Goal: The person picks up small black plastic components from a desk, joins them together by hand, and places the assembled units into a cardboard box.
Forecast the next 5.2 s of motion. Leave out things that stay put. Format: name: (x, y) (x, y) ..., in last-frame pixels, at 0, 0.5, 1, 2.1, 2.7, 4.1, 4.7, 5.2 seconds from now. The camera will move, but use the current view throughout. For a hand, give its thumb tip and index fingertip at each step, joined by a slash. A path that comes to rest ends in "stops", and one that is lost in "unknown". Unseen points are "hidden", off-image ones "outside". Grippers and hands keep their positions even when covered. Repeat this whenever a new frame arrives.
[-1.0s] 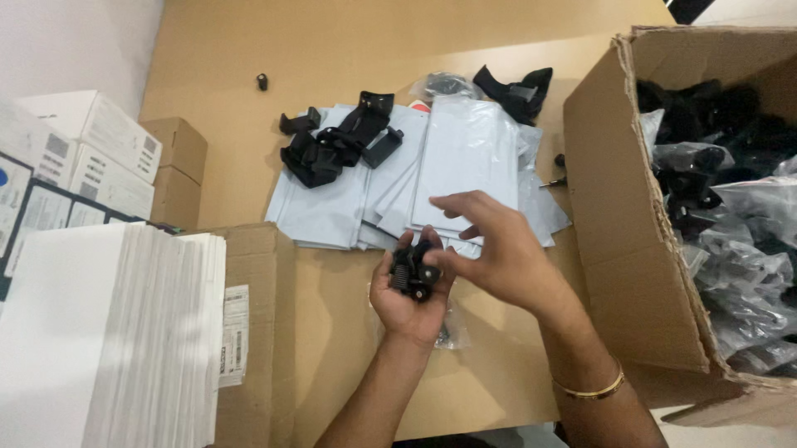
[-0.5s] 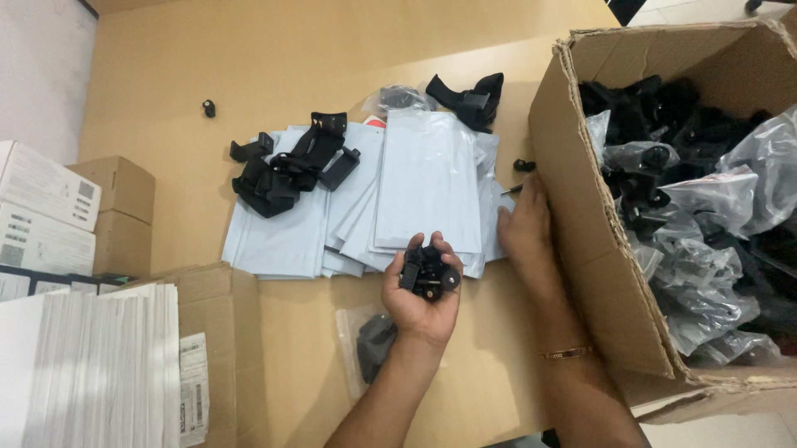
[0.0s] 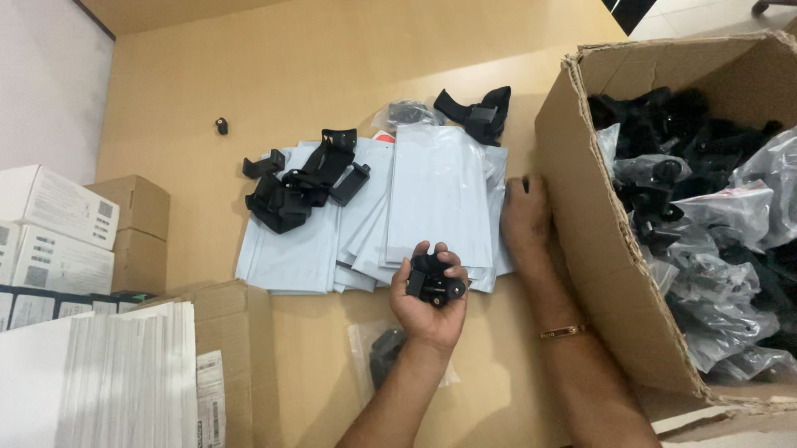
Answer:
handful of small black plastic parts: (433, 280) (438, 290) (505, 265) (684, 139) hidden hidden hidden hidden
small black thumb screws: (523, 187) (524, 234) (594, 261) hidden hidden hidden hidden hidden
clear plastic bag with black part: (384, 356) (384, 356) (384, 356) (384, 356) (384, 356) (392, 329) (717, 156) (703, 122)
left hand: (405, 261)/(422, 246) (411, 268)/(428, 255) (477, 233)/(502, 226) (720, 29)/(689, 74) (368, 143)/(372, 142) (332, 229)/(322, 215) (644, 154)/(646, 104) (422, 200)/(421, 188)
right hand: (511, 192)/(509, 184) (514, 240)/(515, 231) (604, 235)/(597, 214) (780, 165)/(707, 124) outside/(757, 150) (406, 355)/(399, 311) (725, 154)/outside (444, 211)/(461, 181)

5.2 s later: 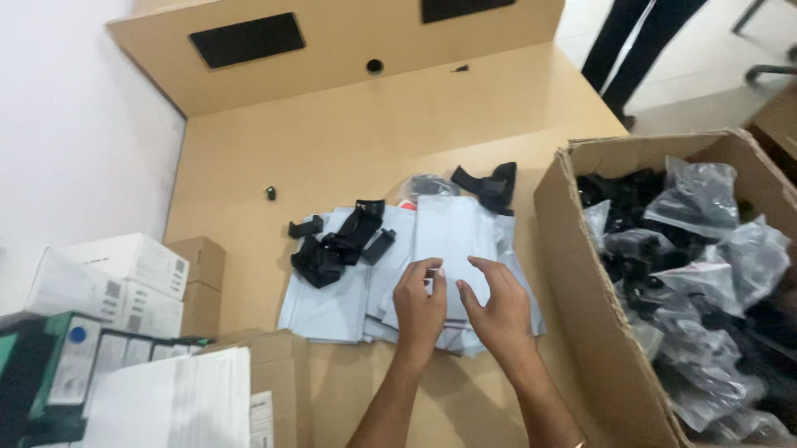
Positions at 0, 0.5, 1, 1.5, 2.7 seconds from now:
black strap with plastic mount: (320, 261) (330, 261) (374, 278) (472, 286) hidden
left hand: (440, 271)/(439, 261) (340, 269)/(313, 259) (350, 276)/(349, 274) (436, 274)/(457, 263) (378, 266)/(352, 243)
right hand: (459, 282)/(472, 257) (368, 280)/(361, 253) (379, 278)/(381, 254) (512, 273)/(487, 263) (421, 274)/(431, 250)

